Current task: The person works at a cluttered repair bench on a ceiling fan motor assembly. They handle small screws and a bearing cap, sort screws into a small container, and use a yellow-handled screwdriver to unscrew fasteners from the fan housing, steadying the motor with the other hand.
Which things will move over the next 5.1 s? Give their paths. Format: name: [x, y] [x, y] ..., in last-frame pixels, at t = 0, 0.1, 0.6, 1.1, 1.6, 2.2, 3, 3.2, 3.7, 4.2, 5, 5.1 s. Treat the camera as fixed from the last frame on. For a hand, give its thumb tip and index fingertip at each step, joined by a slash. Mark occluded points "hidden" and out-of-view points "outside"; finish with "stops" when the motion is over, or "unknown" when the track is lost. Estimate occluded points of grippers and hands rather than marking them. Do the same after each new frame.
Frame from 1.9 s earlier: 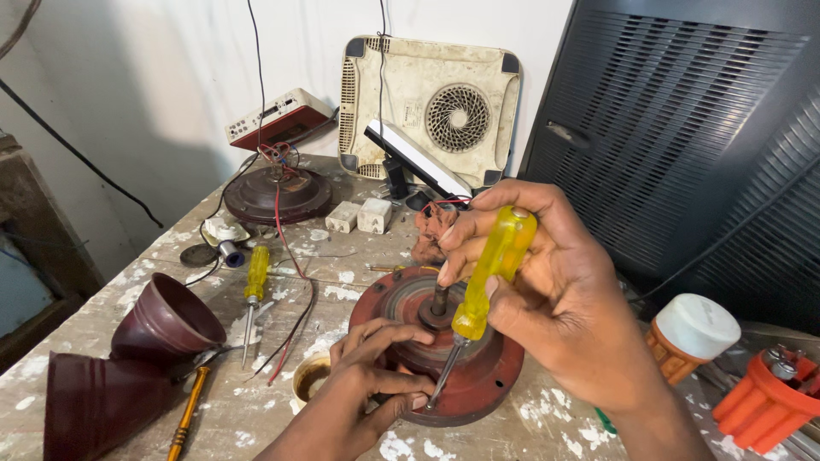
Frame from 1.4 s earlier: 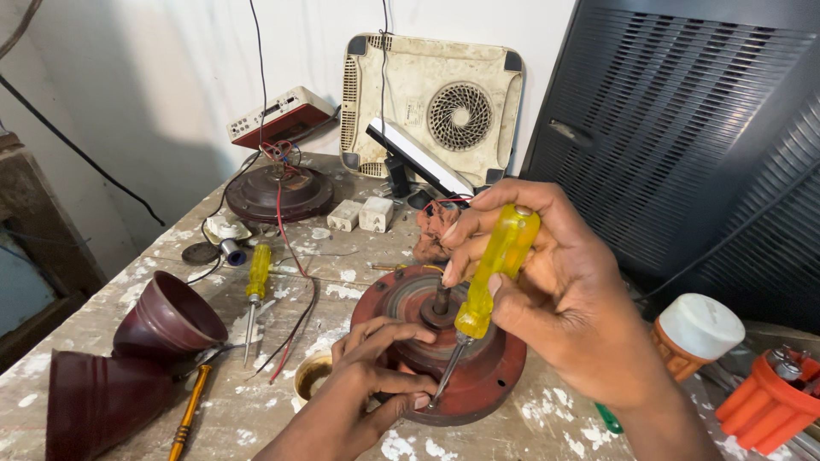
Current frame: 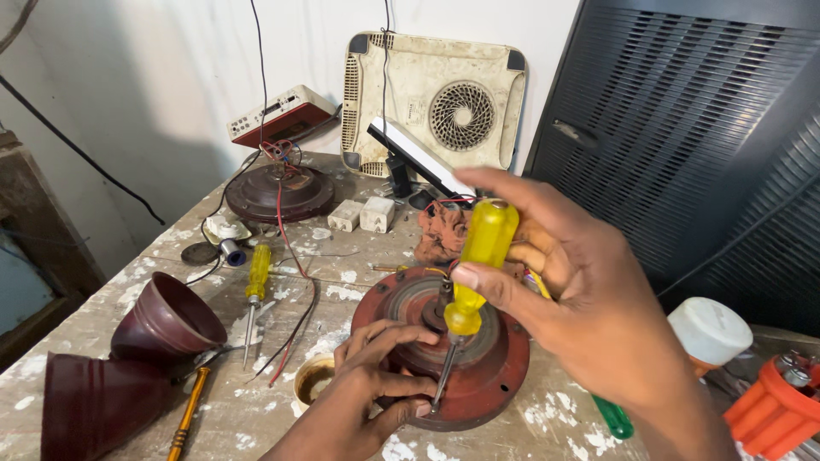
large yellow-handled screwdriver: [468, 301] [470, 300] [467, 304] [469, 304] [463, 305] [471, 300] [470, 306] [477, 303] [482, 305] [500, 312] [538, 310] [536, 299]
left hand: [408, 423]/[436, 401] [406, 422]/[436, 401] [409, 425]/[435, 402] [413, 423]/[435, 403] [423, 425]/[433, 401] [426, 427]/[436, 406] [437, 425]/[423, 383] [432, 427]/[429, 397] [423, 428]/[433, 404] [433, 417]/[420, 377] [429, 413]/[417, 399] [427, 416]/[422, 388]
right hand: [465, 279]/[466, 188] [467, 279]/[466, 195] [472, 281]/[475, 195] [475, 290]/[476, 191] [460, 283]/[465, 192] [468, 292]/[469, 198] [470, 311]/[468, 215] [448, 308]/[469, 225] [451, 313]/[471, 224] [507, 310]/[506, 224] [523, 287]/[527, 212] [500, 306]/[486, 234]

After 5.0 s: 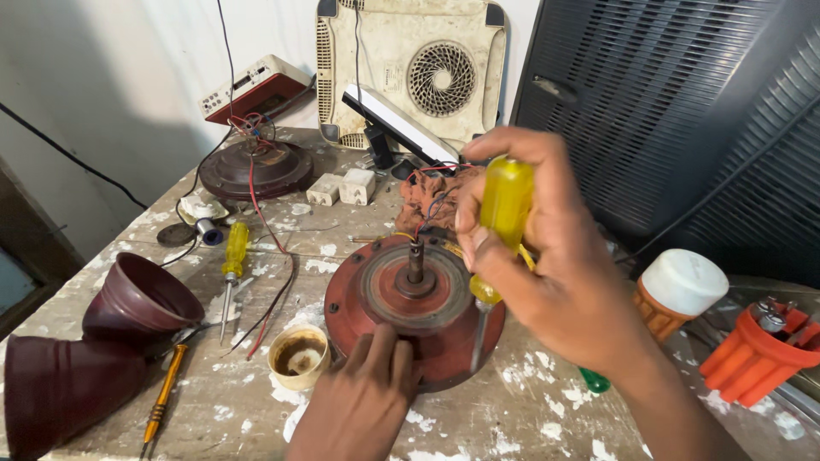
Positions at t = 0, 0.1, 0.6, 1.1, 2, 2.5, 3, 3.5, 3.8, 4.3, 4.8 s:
large yellow-handled screwdriver: [492, 262] [494, 254] [464, 323] [462, 318] [458, 324] [460, 311] [416, 312] [411, 316] [430, 293] [417, 212] [390, 236]
left hand: [405, 375]/[394, 363] [403, 378]/[397, 352] [396, 391]/[404, 362] [390, 371]/[402, 364] [390, 370]/[398, 346] [353, 314]/[363, 292] [290, 341]/[288, 318] [303, 340]/[294, 322] [314, 337]/[310, 317] [356, 353]/[367, 330] [357, 373]/[372, 348]
right hand: [478, 241]/[475, 160] [460, 263]/[440, 188] [441, 341]/[418, 296] [436, 338]/[412, 289] [440, 341]/[414, 296] [442, 323]/[414, 279] [398, 318]/[373, 278] [389, 324]/[366, 287] [401, 297]/[370, 253] [411, 162]/[420, 97] [379, 180]/[397, 150]

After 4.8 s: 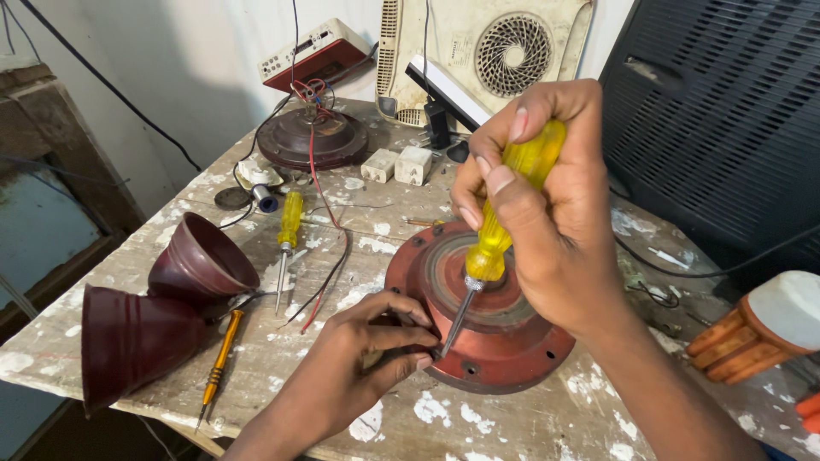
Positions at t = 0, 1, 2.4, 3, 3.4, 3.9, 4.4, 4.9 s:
large yellow-handled screwdriver: [497, 234] [478, 245] [457, 242] [480, 233] [485, 236] [466, 243] [476, 248] [468, 248]
right hand: [491, 168]/[521, 134] [468, 175]/[502, 146] [441, 217]/[423, 145] [484, 208]/[494, 110] [470, 203]/[513, 122] [464, 231]/[455, 121] [458, 221]/[475, 112] [449, 222]/[462, 103]

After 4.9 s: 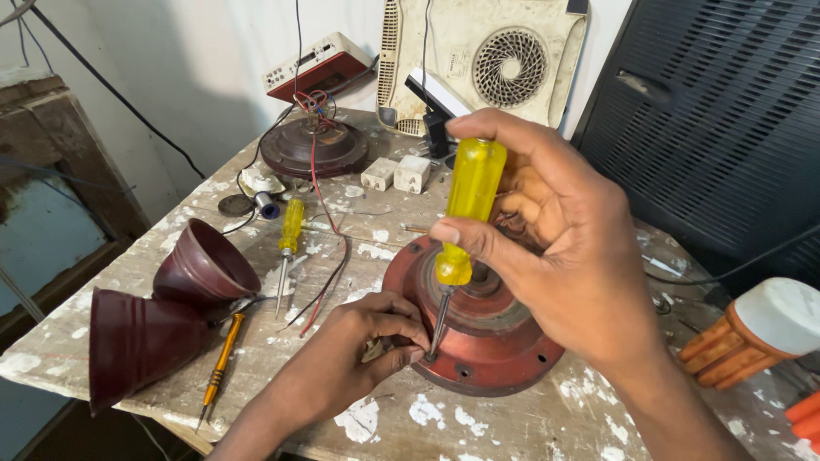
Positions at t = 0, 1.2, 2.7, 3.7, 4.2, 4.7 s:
right hand: [440, 226]/[452, 116] [439, 233]/[455, 131] [436, 229]/[466, 121] [459, 205]/[483, 98] [446, 222]/[453, 121] [442, 216]/[482, 120]

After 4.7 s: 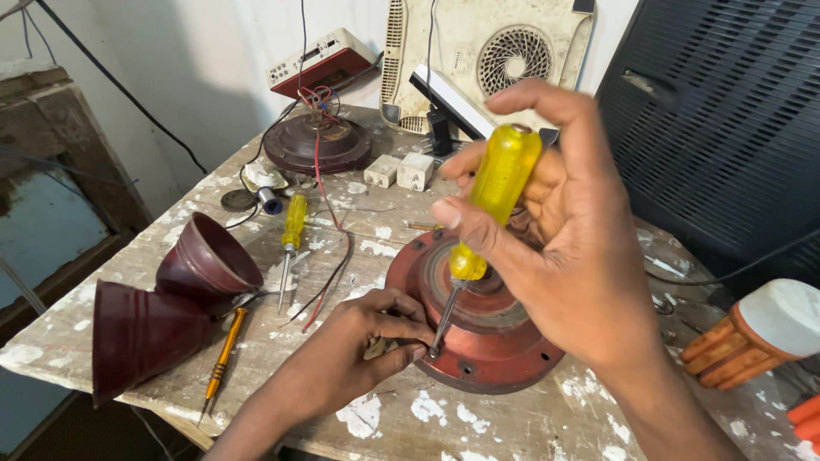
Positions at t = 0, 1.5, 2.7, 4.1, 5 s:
large yellow-handled screwdriver: [474, 243] [529, 229] [510, 240] [518, 241] [519, 242]
left hand: [411, 362]/[431, 343] [422, 361]/[432, 329] [427, 377]/[408, 348] [420, 363]/[427, 354] [427, 366]/[426, 354]
right hand: [446, 210]/[488, 113] [559, 193]/[583, 96] [534, 204]/[556, 113] [546, 204]/[566, 121] [544, 198]/[563, 124]

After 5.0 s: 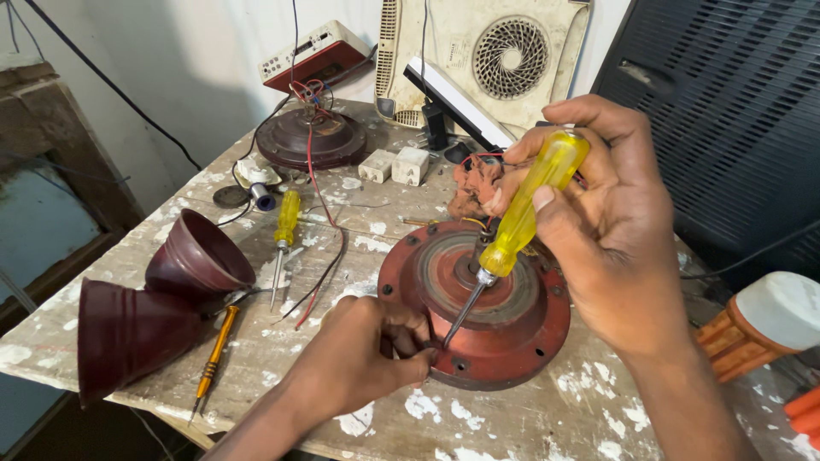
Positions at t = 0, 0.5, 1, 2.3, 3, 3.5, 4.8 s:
large yellow-handled screwdriver: [511, 237] [487, 234] [470, 236] [460, 234] [466, 232] [461, 231] [471, 231]
left hand: [421, 362]/[419, 351] [427, 362]/[430, 349] [412, 368]/[426, 342] [410, 365]/[425, 347] [419, 375]/[419, 346] [418, 369]/[419, 340] [418, 366]/[423, 309]
right hand: [536, 191]/[555, 115] [510, 180]/[518, 107] [468, 189]/[469, 107] [456, 193]/[462, 94] [472, 188]/[467, 94] [474, 183]/[454, 96] [474, 187]/[497, 95]

